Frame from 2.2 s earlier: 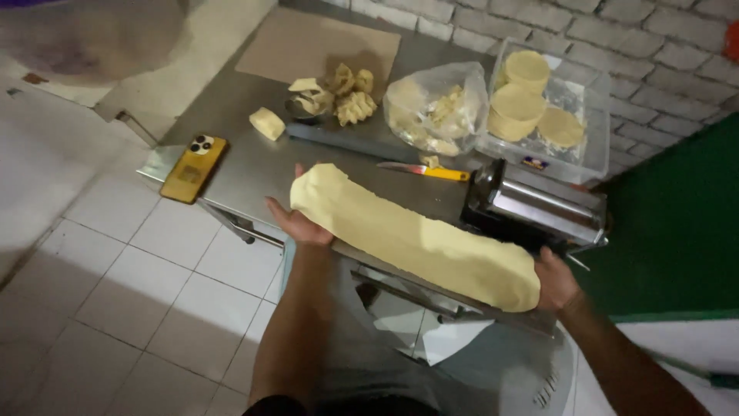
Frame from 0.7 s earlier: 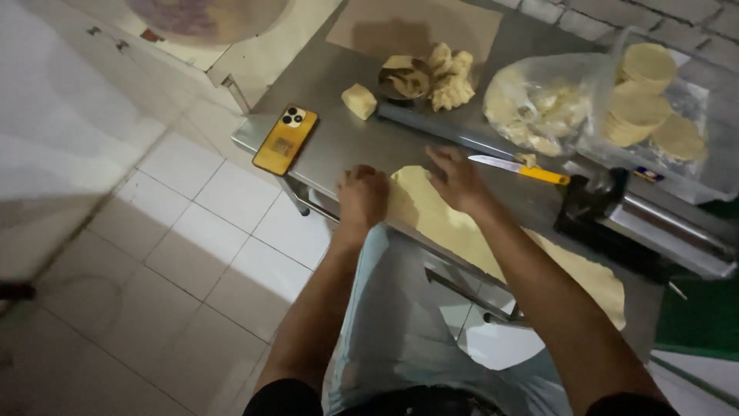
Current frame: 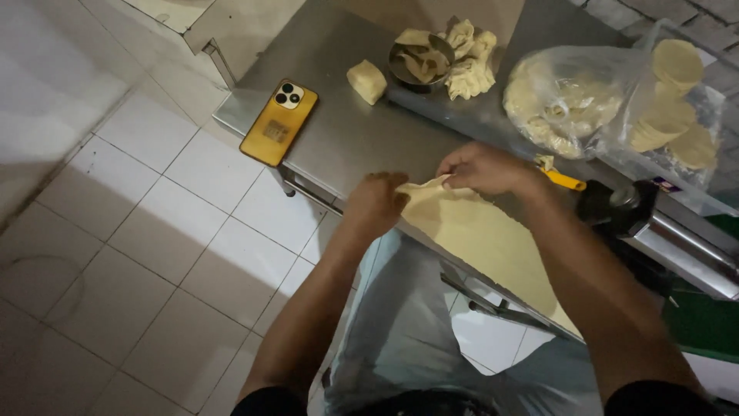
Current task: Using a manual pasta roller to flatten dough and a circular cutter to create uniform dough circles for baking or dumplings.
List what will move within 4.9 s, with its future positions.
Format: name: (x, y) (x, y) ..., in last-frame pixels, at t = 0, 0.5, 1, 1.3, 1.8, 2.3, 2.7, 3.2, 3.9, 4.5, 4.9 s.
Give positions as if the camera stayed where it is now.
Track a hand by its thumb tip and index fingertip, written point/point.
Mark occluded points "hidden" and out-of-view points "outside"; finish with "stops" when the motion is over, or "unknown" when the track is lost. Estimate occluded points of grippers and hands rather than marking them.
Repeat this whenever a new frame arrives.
long flat dough sheet: (497, 248) (485, 238) (510, 251) stops
left hand: (406, 195)/(408, 178) (376, 178)/(380, 174) (434, 218)/(433, 172) (456, 222)/(455, 178) (441, 228)/(455, 189) (427, 236)/(435, 198) (435, 236)/(443, 202) (435, 238)/(441, 202) (461, 240)/(469, 207) (522, 296)/(522, 291) (539, 308)/(540, 302)
right hand: (446, 188)/(442, 180) (419, 159)/(417, 156) (451, 302)/(453, 288) (512, 368)/(506, 359) (443, 245)/(469, 210) (504, 302)/(530, 260) (564, 325)/(600, 291) (601, 327)/(635, 305) (616, 378)/(649, 350) (514, 295)/(517, 294) (553, 324)/(557, 321)

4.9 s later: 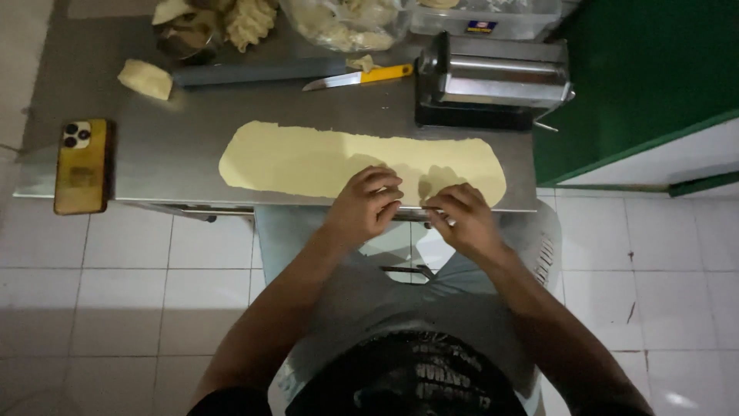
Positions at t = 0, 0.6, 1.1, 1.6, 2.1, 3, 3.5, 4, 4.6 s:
left hand: (403, 203)/(402, 198) (412, 200)/(412, 193) (385, 200)/(385, 194) (392, 192)/(390, 188) (380, 199)/(386, 185) (324, 181)/(325, 173) (324, 189)/(325, 180) (329, 204)/(332, 194) (289, 191)/(291, 176)
right hand: (428, 210)/(427, 205) (430, 203)/(431, 204) (397, 196)/(400, 196) (390, 198)/(391, 171) (395, 204)/(386, 189) (340, 195)/(346, 198) (337, 193)/(342, 188) (342, 201)/(330, 188) (315, 203)/(315, 197)

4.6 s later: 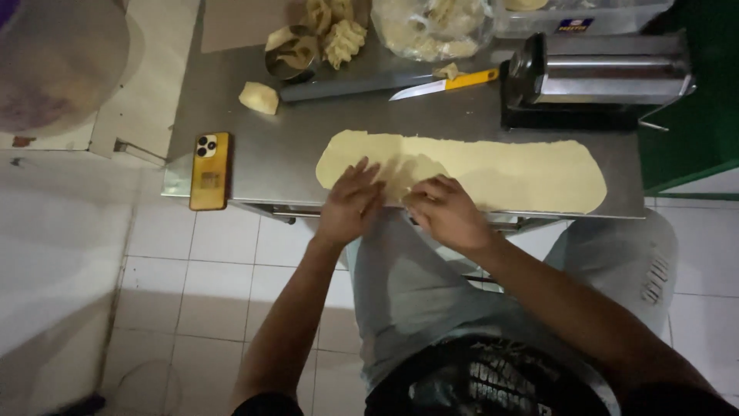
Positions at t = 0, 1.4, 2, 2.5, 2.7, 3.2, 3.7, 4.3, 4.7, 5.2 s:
left hand: (382, 195)/(386, 181) (371, 203)/(372, 197) (332, 192)/(333, 187) (334, 185)/(336, 178) (334, 182)/(337, 174) (323, 193)/(325, 189) (325, 222)/(318, 202) (344, 208)/(327, 171) (351, 194)/(336, 162) (544, 236)/(527, 175)
right hand: (408, 205)/(408, 200) (385, 209)/(377, 189) (347, 198)/(349, 186) (347, 185)/(350, 178) (349, 193)/(335, 159) (346, 202)/(329, 175) (339, 233)/(327, 192) (449, 296)/(453, 291) (502, 241)/(501, 235) (582, 208)/(614, 163)

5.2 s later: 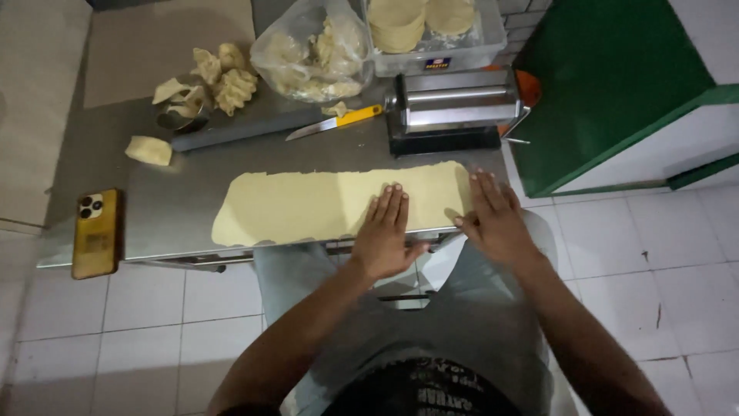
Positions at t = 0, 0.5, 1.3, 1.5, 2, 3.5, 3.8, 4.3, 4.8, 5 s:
left hand: (430, 249)/(408, 196) (439, 250)/(431, 198) (410, 217)/(406, 181) (399, 171)/(396, 167) (431, 175)/(430, 165) (384, 165)/(384, 163) (377, 175)/(380, 175) (375, 176)/(378, 178) (380, 173)/(381, 173) (380, 169)/(381, 164)
right hand: (457, 219)/(471, 177) (498, 222)/(506, 199) (471, 203)/(470, 191) (462, 165)/(461, 157) (456, 162)/(455, 157) (413, 178)/(413, 169) (385, 176)/(391, 170) (387, 172)/(392, 155) (392, 174)/(389, 167) (391, 171)/(388, 163)

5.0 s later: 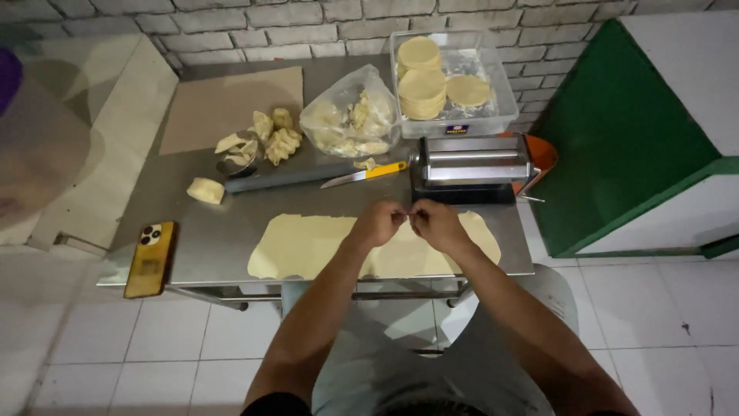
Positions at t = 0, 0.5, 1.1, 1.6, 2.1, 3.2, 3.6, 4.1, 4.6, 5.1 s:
round metal ring cutter: (238, 155) (238, 155) (238, 155) (238, 155) (238, 155) (238, 155) (238, 155) (238, 155) (188, 103) (309, 119)
left hand: (403, 217)/(405, 213) (403, 213)/(404, 202) (355, 213)/(357, 211) (364, 220)/(366, 224) (361, 220)/(362, 216) (361, 241)/(359, 218) (383, 242)/(379, 220) (295, 175)/(286, 166) (170, 123)/(185, 115) (289, 137)/(303, 148)
right hand: (414, 220)/(411, 212) (398, 252)/(409, 221) (372, 238)/(377, 214) (372, 221)/(378, 216) (372, 222)/(368, 213) (368, 239)/(369, 211) (419, 252)/(427, 221) (442, 262)/(462, 226) (453, 260)/(469, 226) (472, 265)/(480, 228)

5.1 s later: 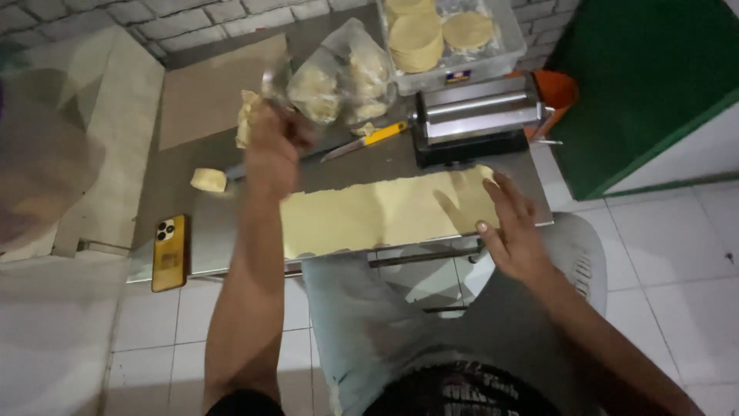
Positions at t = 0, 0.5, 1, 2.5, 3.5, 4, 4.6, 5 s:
round metal ring cutter: (289, 90) (471, 197) (478, 198) (475, 190) (474, 188) (471, 193) (472, 195) (424, 203)
left hand: (271, 114)/(287, 124) (461, 233)/(458, 226) (462, 235)/(451, 171) (384, 183)/(378, 152) (239, 210)/(235, 204) (243, 215)/(235, 204) (237, 215)/(228, 206) (236, 215)/(227, 206)
right hand: (483, 224)/(488, 184) (489, 235)/(507, 181) (493, 233)/(516, 179) (455, 215)/(473, 153) (448, 218)/(437, 179) (447, 219)/(439, 182) (483, 161)/(476, 167) (435, 171)/(431, 176)

